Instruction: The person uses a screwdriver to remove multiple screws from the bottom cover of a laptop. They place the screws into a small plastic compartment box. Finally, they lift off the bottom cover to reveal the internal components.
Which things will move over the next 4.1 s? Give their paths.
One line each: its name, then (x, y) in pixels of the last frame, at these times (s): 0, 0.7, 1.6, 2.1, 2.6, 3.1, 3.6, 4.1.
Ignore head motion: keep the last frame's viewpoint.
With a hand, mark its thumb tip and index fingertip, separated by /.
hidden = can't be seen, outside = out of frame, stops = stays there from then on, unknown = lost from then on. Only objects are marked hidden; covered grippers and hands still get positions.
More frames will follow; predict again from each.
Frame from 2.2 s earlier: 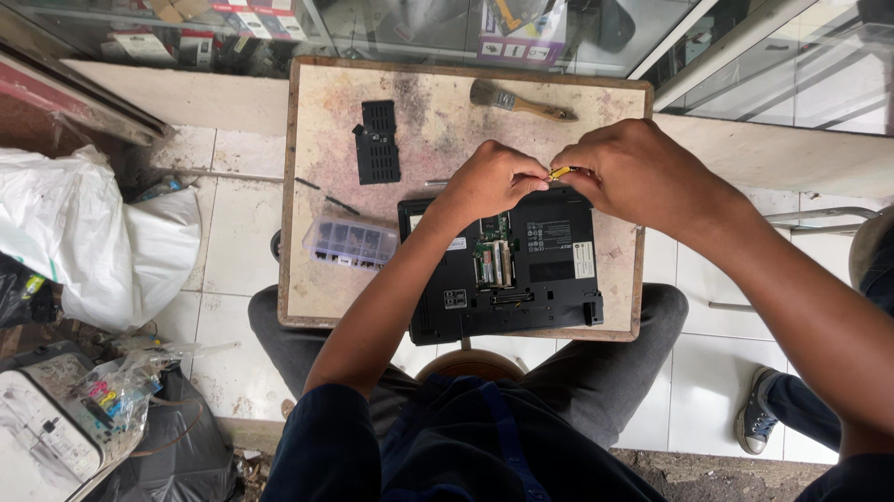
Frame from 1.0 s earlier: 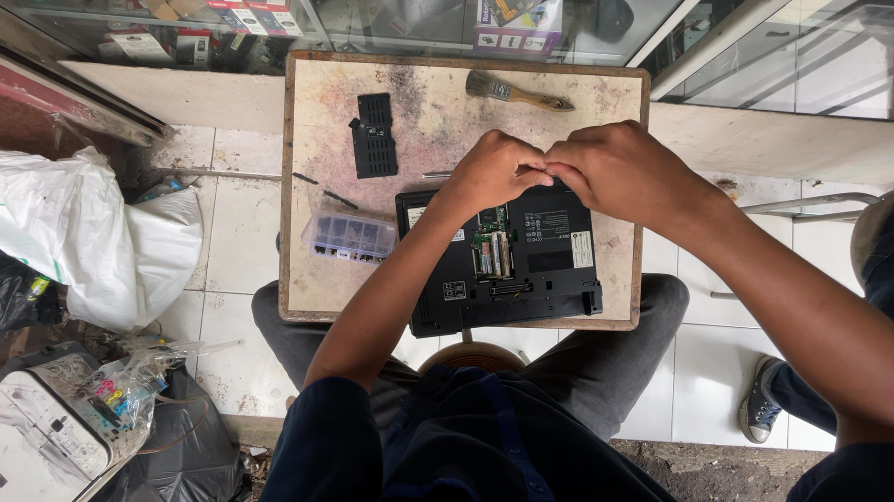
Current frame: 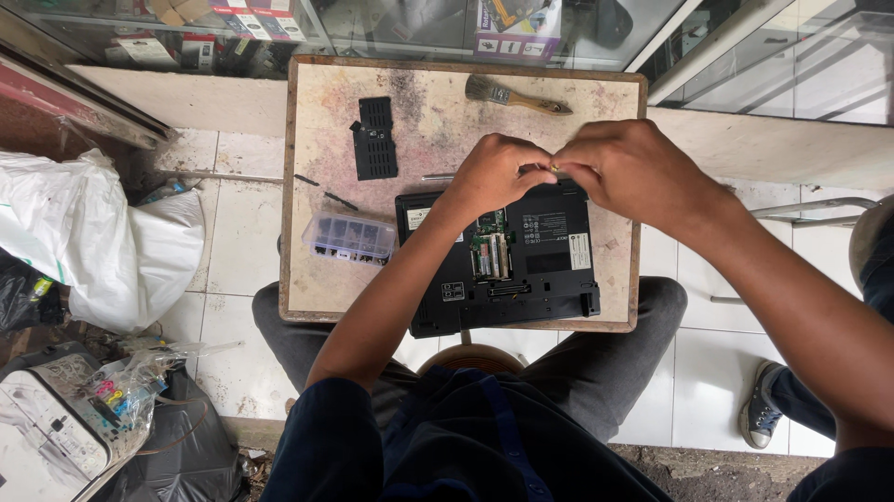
slim screwdriver with yellow and black striped handle: (555, 169) (561, 162) (576, 145) (570, 146) (562, 151) (555, 155) (552, 164) (549, 156)
left hand: (551, 175)/(556, 169) (552, 170)/(552, 169) (540, 178)/(544, 163) (539, 170)/(547, 166) (535, 173)/(545, 169) (534, 176)/(539, 172) (542, 176)/(544, 179) (545, 173)/(535, 177)
right hand: (559, 160)/(563, 173) (573, 166)/(558, 160) (588, 147)/(580, 138) (579, 146)/(575, 140) (569, 147)/(567, 145) (561, 150)/(571, 158) (548, 186)/(534, 142) (547, 156)/(565, 156)

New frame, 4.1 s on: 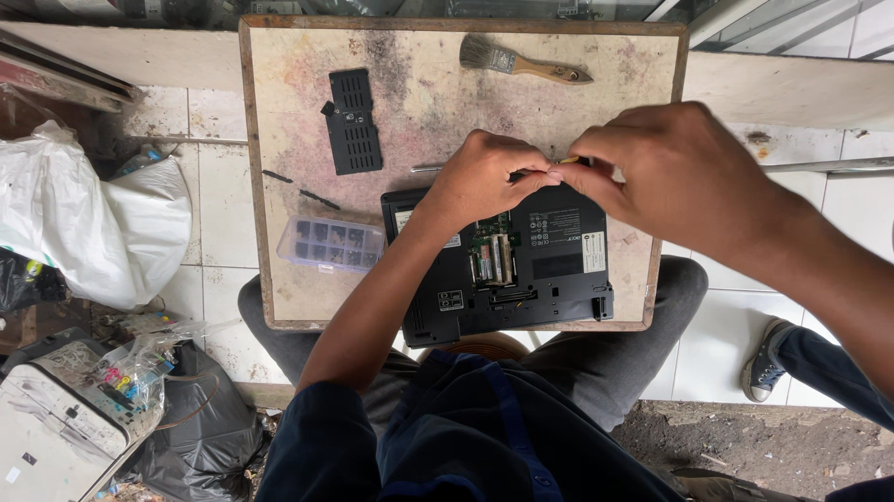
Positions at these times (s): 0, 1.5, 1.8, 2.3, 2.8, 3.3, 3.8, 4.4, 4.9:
slim screwdriver with yellow and black striped handle: (564, 162) (569, 167) (569, 168) (562, 170) hidden hidden hidden (581, 172) (576, 189)
left hand: (558, 177)/(545, 180) (569, 177)/(566, 178) (571, 179)/(561, 177) (574, 189)/(558, 180) (564, 176)/(542, 186) (563, 172)/(549, 183) (565, 183)/(541, 184) (559, 174)/(567, 171) (566, 190)/(558, 195)
right hand: (562, 173)/(586, 170) (595, 168)/(589, 178) (578, 170)/(592, 180) (576, 175)/(592, 184) (596, 170)/(568, 183) (561, 156)/(565, 150) (559, 178)/(552, 180) (565, 177)/(584, 177) (589, 193)/(577, 199)

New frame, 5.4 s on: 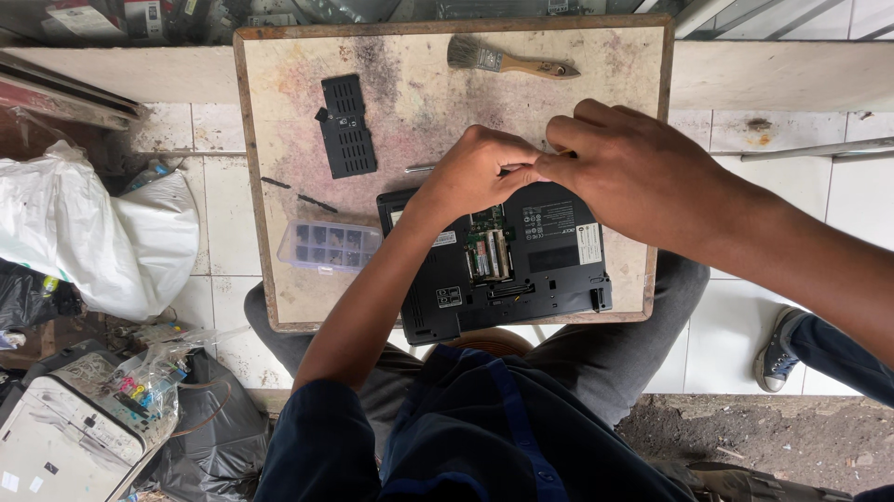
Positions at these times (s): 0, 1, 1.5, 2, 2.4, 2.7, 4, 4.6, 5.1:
slim screwdriver with yellow and black striped handle: (566, 172) (573, 150) (597, 136) (537, 225) (563, 227) (598, 237) (671, 192) (651, 157) (620, 151)
left hand: (552, 175)/(535, 181) (512, 194)/(516, 168) (373, 282)/(356, 270) (355, 262)/(367, 262) (377, 235)/(372, 235) (376, 235)/(374, 230) (567, 233)/(566, 213) (564, 219)/(565, 201) (567, 191)/(573, 170)
right hand: (584, 160)/(547, 169) (583, 157)/(579, 147) (617, 129)/(616, 113) (555, 224)/(552, 215) (580, 226)/(576, 220) (620, 239)/(616, 233) (696, 185)/(698, 183) (669, 154)/(676, 145) (611, 153)/(622, 144)

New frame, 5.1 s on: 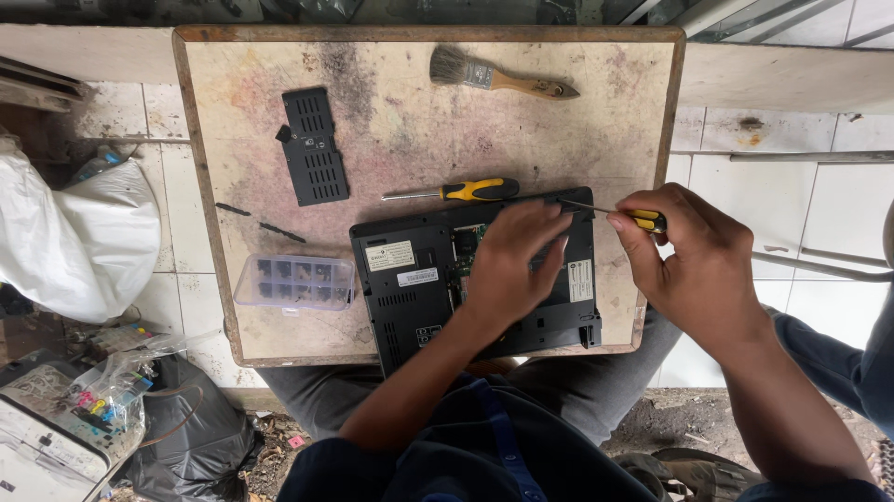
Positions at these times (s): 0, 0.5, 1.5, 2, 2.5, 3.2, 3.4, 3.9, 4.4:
left hand: (562, 240)/(569, 219) (604, 212)/(632, 217) (608, 212)/(608, 208) (616, 217)/(621, 214) (622, 220)/(616, 215) (622, 220)/(607, 224) (619, 218)/(591, 220) (621, 223)/(612, 213) (629, 226)/(617, 212)
right hand: (615, 216)/(629, 207) (634, 252)/(620, 237) (649, 201)/(681, 226) (656, 229)/(639, 176) (658, 231)/(656, 210) (653, 237)/(619, 238) (641, 218)/(653, 194) (647, 230)/(644, 229) (679, 227)/(627, 212)

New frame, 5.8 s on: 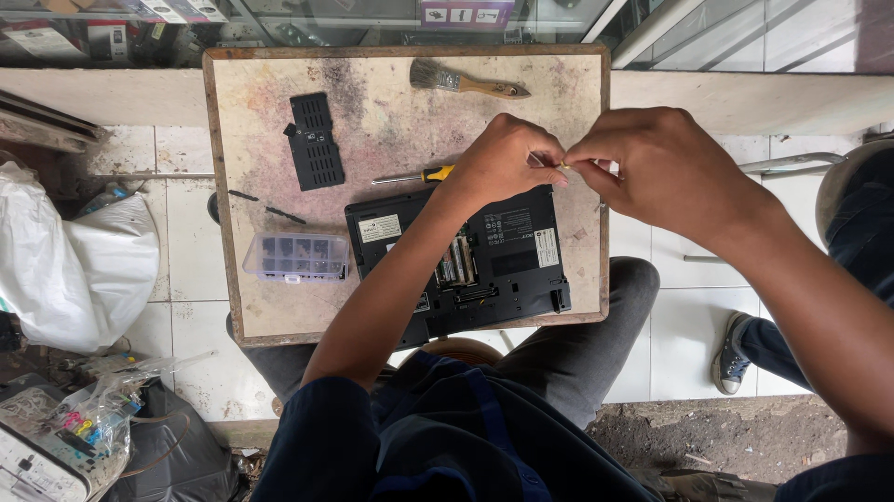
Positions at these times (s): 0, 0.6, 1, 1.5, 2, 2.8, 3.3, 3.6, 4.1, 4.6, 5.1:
slim screwdriver with yellow and black striped handle: (563, 166) (573, 151) (568, 159) (571, 157) (569, 157) (577, 162) (577, 160) (558, 165) stops
left hand: (567, 186)/(565, 170) (560, 167)/(561, 165) (567, 173)/(558, 166) (567, 171)/(560, 163) (565, 172)/(558, 163) (567, 177)/(564, 172) (563, 178)/(558, 166) (557, 175)/(553, 174) (558, 176)/(565, 162) (558, 172)/(557, 167) (560, 181)/(557, 170)
right hand: (581, 168)/(565, 162) (579, 159)/(569, 135) (579, 155)/(575, 156) (586, 150)/(581, 154) (576, 147)/(581, 150) (581, 134)/(596, 141) (561, 163)/(572, 162) (562, 159)/(573, 139) (576, 162)/(571, 171) (567, 159)/(565, 158) (566, 160)/(564, 161)

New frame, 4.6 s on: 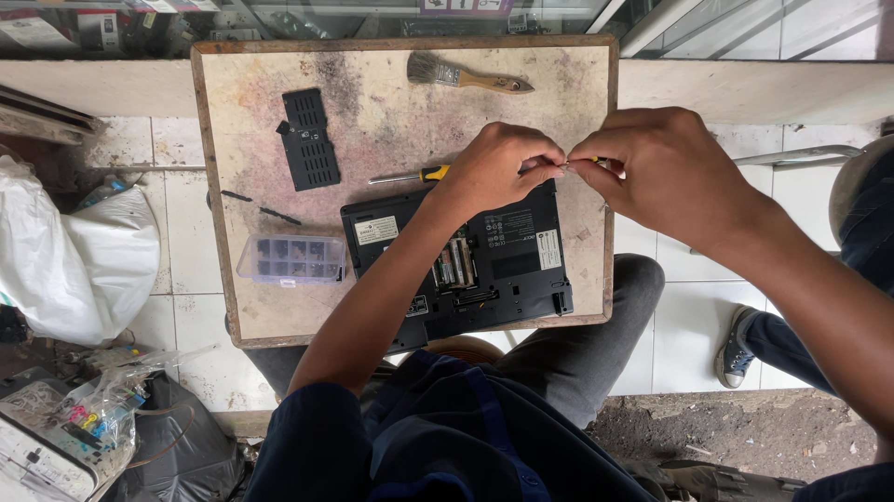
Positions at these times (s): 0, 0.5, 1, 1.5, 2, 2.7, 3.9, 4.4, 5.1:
slim screwdriver with yellow and black striped handle: (568, 165) (565, 167) (570, 159) (577, 139) stops
left hand: (562, 174)/(562, 169) (565, 184)/(562, 172) (569, 181)/(553, 178) (567, 165)/(549, 170) (568, 164)/(540, 173) (567, 164)/(547, 170) stops
right hand: (572, 164)/(570, 163) (572, 165)/(569, 166) (570, 172)/(565, 149) (572, 148)/(576, 134) stops

